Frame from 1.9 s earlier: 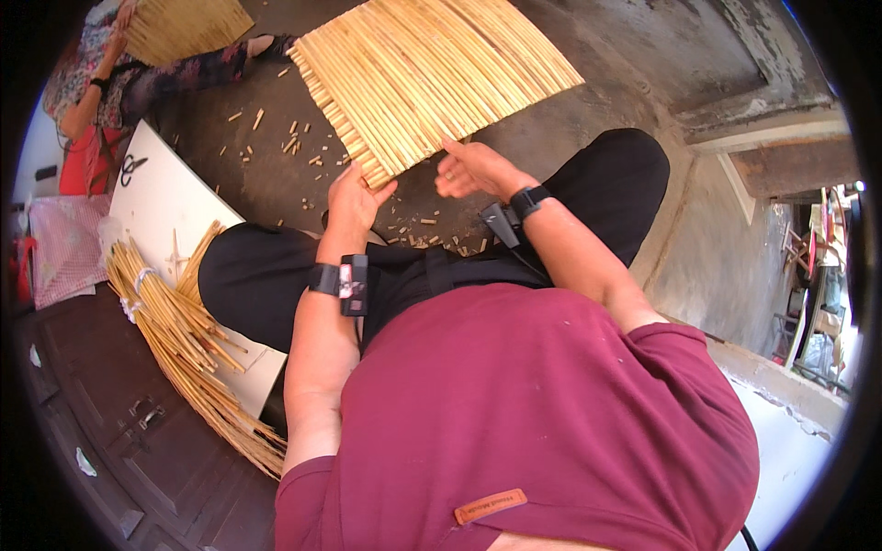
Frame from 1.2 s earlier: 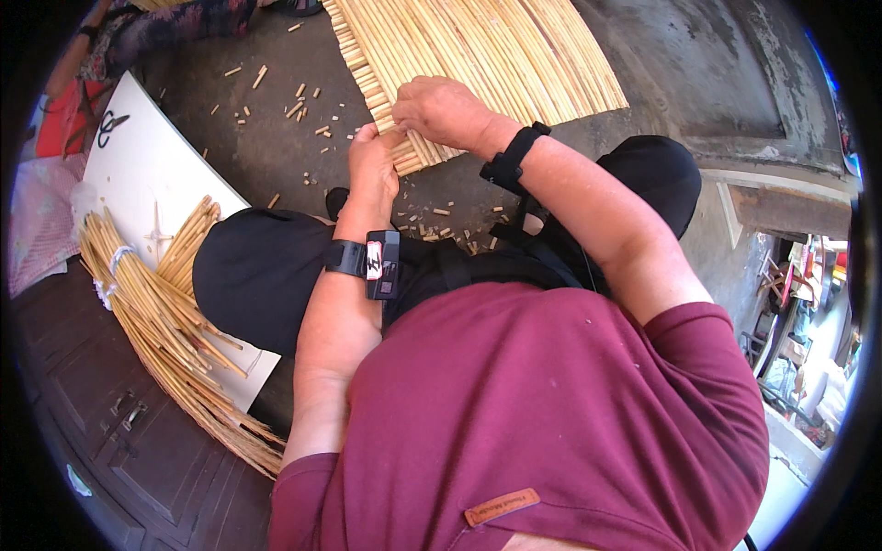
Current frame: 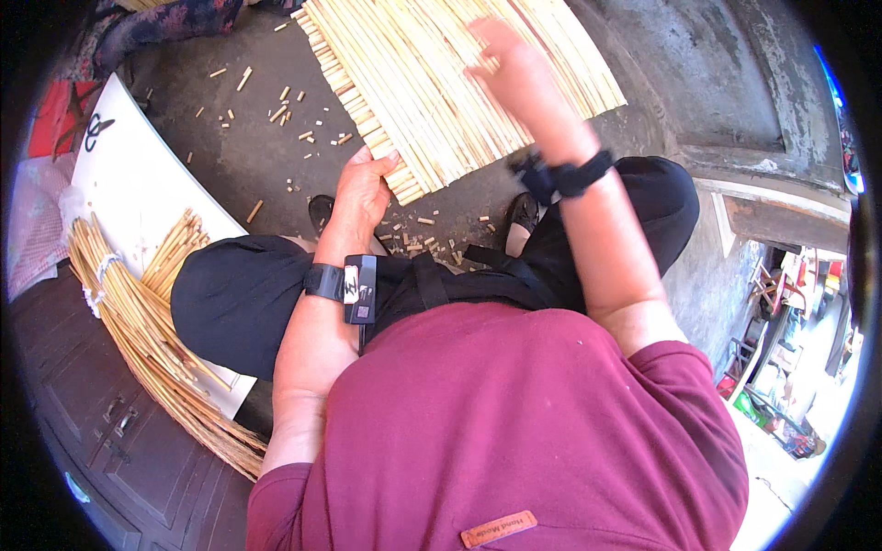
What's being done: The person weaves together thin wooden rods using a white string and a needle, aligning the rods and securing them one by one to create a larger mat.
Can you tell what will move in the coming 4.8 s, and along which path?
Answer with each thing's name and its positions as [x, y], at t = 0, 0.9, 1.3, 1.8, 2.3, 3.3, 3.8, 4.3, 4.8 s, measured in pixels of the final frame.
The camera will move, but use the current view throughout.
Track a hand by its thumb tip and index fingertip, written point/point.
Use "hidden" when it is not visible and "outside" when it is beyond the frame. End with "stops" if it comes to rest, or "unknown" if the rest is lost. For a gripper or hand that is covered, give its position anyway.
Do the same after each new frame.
woven wooden rod mat: [448, 72] [463, 81] [460, 77] [467, 82] [467, 82] [457, 80] [458, 86] stops
white string: hidden hidden [455, 60] [449, 131] [497, 124] [482, 186] [472, 190] [457, 198] hidden
left hand: [397, 150]/[395, 132] [398, 140]/[400, 131] [394, 147]/[388, 137] [380, 125]/[382, 123] [333, 114]/[339, 112] [363, 147]/[361, 147] [377, 153]/[386, 152] [364, 157]/[415, 167] [374, 160]/[387, 161]
right hand: [464, 68]/[464, 37] [402, 106]/[400, 130] [390, 115]/[389, 134] [523, 147]/[532, 156] [611, 154]/[611, 154] [596, 35]/[587, 40] [444, 159]/[420, 143] [526, 176]/[511, 184] [478, 58]/[482, 59]

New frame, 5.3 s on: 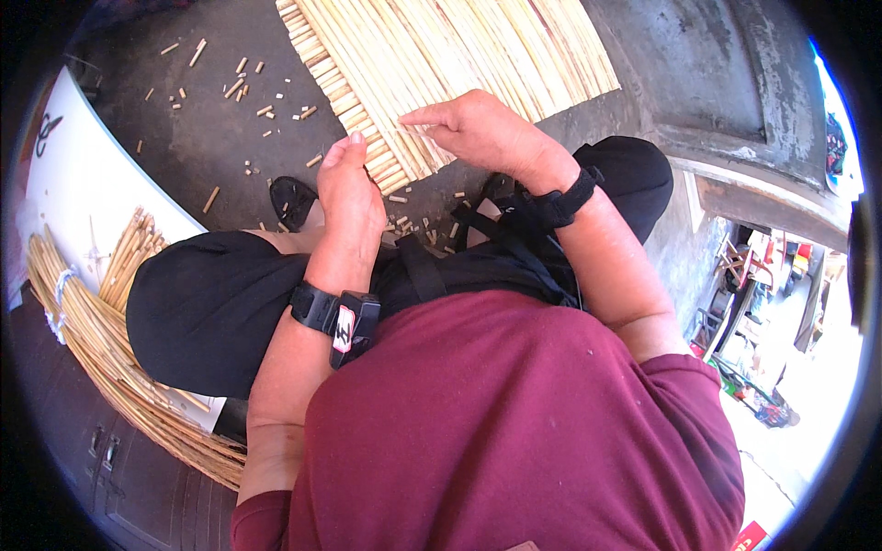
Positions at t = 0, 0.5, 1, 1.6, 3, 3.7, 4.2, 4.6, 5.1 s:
woven wooden rod mat: [448, 58] [443, 63] [452, 45] [449, 45] [432, 38] [438, 28] [457, 38] [674, 37] [510, 25]
left hand: [354, 133]/[366, 133] [356, 133]/[368, 132] [359, 131]/[368, 133] [366, 128]/[375, 130] [378, 137]/[382, 141] [384, 138]/[391, 138] [406, 137]/[419, 131] [297, 90]/[308, 77] [152, 183]/[113, 195]
right hand: [430, 130]/[405, 118] [433, 118]/[404, 115] [418, 103]/[413, 103] [419, 120]/[419, 117] [390, 145]/[401, 143] [401, 150]/[398, 132] [510, 157]/[502, 107] [746, 187]/[763, 178] [739, 195]/[744, 176]

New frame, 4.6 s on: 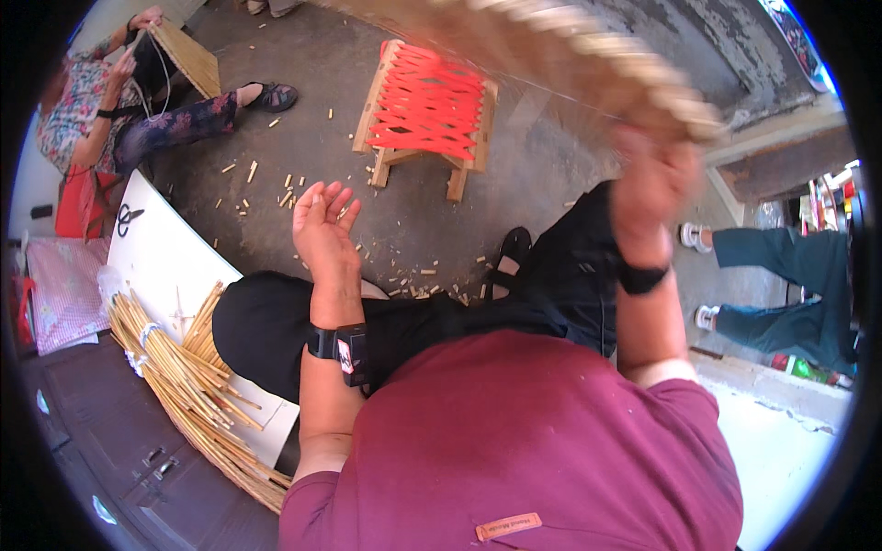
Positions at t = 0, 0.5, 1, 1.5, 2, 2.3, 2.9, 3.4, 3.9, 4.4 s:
woven wooden rod mat: [551, 48] [442, 109] [393, 178] [395, 183] [397, 181] [412, 189] [423, 197] [440, 195] [437, 201] [433, 190]
white string: hidden hidden hidden hidden hidden [541, 177] [528, 172] [530, 202] [575, 211] [531, 187]
metal sewing needle: hidden hidden hidden hidden hidden [617, 209] [613, 130] [555, 141] [498, 154] [446, 169]
left hand: [313, 192]/[320, 183] [230, 251]/[203, 258] [396, 134]/[399, 84] [410, 143]/[405, 116] [413, 139]/[398, 129] [412, 139]/[394, 128] [423, 155]/[398, 149] [442, 163]/[431, 152] [438, 164]/[422, 159] [431, 151]/[413, 143]
right hand: [617, 125]/[631, 105] [634, 139]/[631, 120] [463, 132]/[453, 113] [435, 149]/[427, 177] [432, 192]/[436, 197] [617, 222]/[618, 223] [615, 146]/[613, 154] [640, 215]/[634, 223] [499, 171]/[485, 174] [458, 199]/[468, 201]

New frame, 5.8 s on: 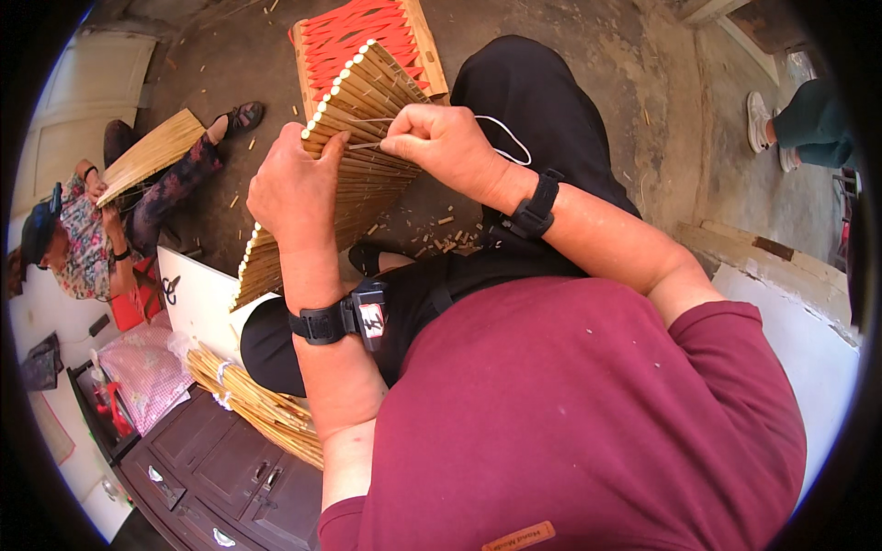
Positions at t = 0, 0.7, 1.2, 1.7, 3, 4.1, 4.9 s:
woven wooden rod mat: [353, 172] [354, 177] [355, 177] [355, 179] [73, 184] [361, 125] [377, 133]
metal sewing needle: [364, 145] [363, 139] [364, 137] [365, 137] [83, 324] hidden hidden
left hand: [339, 139]/[302, 154] [336, 138]/[306, 150] [342, 131]/[305, 143] [342, 133]/[307, 144] [70, 355]/[42, 319] [372, 202]/[371, 182] [322, 228]/[315, 229]
right hand: [389, 142]/[397, 140] [377, 148]/[356, 125] [383, 149]/[361, 132] [384, 147]/[356, 127] [114, 335]/[91, 313] [442, 198]/[427, 148] [407, 194]/[392, 190]

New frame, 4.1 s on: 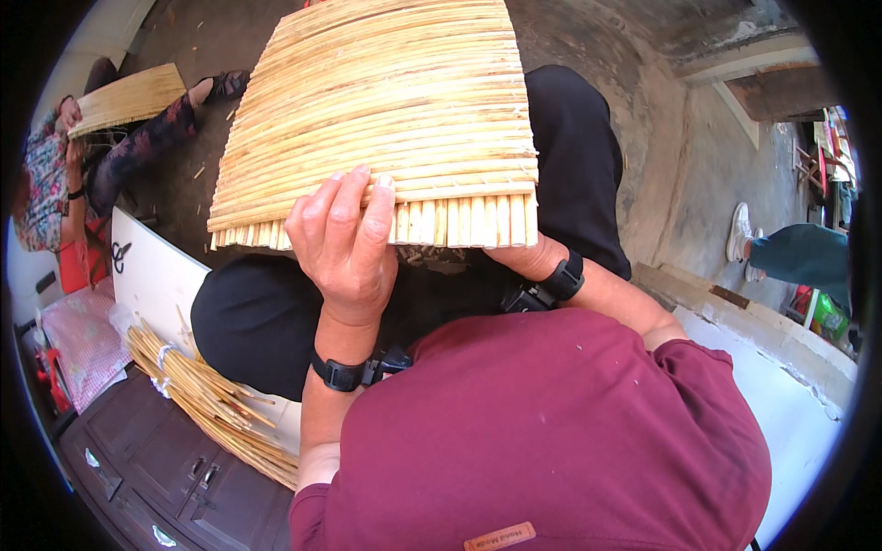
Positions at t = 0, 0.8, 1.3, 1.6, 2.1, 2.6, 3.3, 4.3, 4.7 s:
woven wooden rod mat: [383, 117] [377, 129] [367, 135] [361, 142] [359, 145] [368, 140] [368, 140] [375, 138] [376, 137]
left hand: [381, 200]/[389, 179] [299, 217]/[288, 217] [333, 192]/[337, 181] [331, 199]/[343, 194] [332, 189]/[349, 198] [329, 192]/[346, 195] [332, 192]/[346, 195] [340, 197]/[352, 201] [346, 192]/[349, 183]
right hand: [443, 209]/[440, 156] [394, 197]/[377, 190] [395, 189]/[381, 179] [401, 187]/[386, 177] [402, 188]/[390, 180] [403, 194]/[392, 187] [403, 201]/[393, 195] [396, 204]/[390, 201] [405, 209]/[400, 206]

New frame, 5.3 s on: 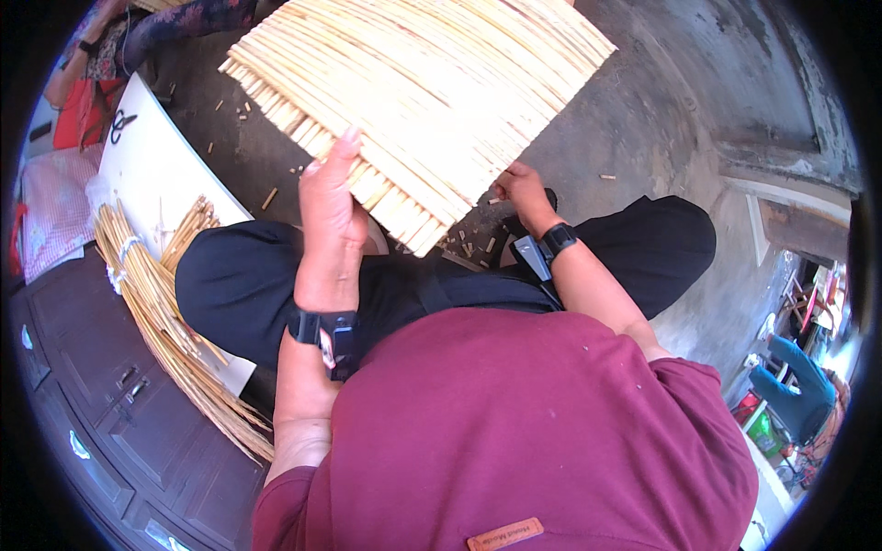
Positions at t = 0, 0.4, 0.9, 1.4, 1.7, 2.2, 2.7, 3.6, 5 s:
woven wooden rod mat: [420, 99] [316, 103] [250, 181] [304, 157] [341, 155] [336, 169] [372, 123] [482, 86] [462, 86]
white string: hidden [464, 188] [456, 221] [472, 207] [518, 212] [532, 226] [560, 192] [580, 136] [710, 216]
metal sewing needle: hidden hidden hidden [530, 159] [602, 166] [705, 186] [709, 210] [668, 175] hidden
left hand: [352, 130]/[360, 120] [241, 173]/[246, 149] [122, 300]/[140, 269] [247, 183]/[251, 179] [260, 165]/[279, 176] [254, 215]/[289, 191] [332, 153]/[368, 127] [499, 49]/[480, 28] [498, 20]/outside
right hand: [492, 173]/[488, 178] [546, 139]/[537, 141] [538, 156]/[528, 161] [531, 177]/[525, 182] [628, 186]/[622, 189] [694, 204]/[688, 200] [702, 214]/[701, 211] [667, 193]/[662, 189] [786, 269]/[783, 260]

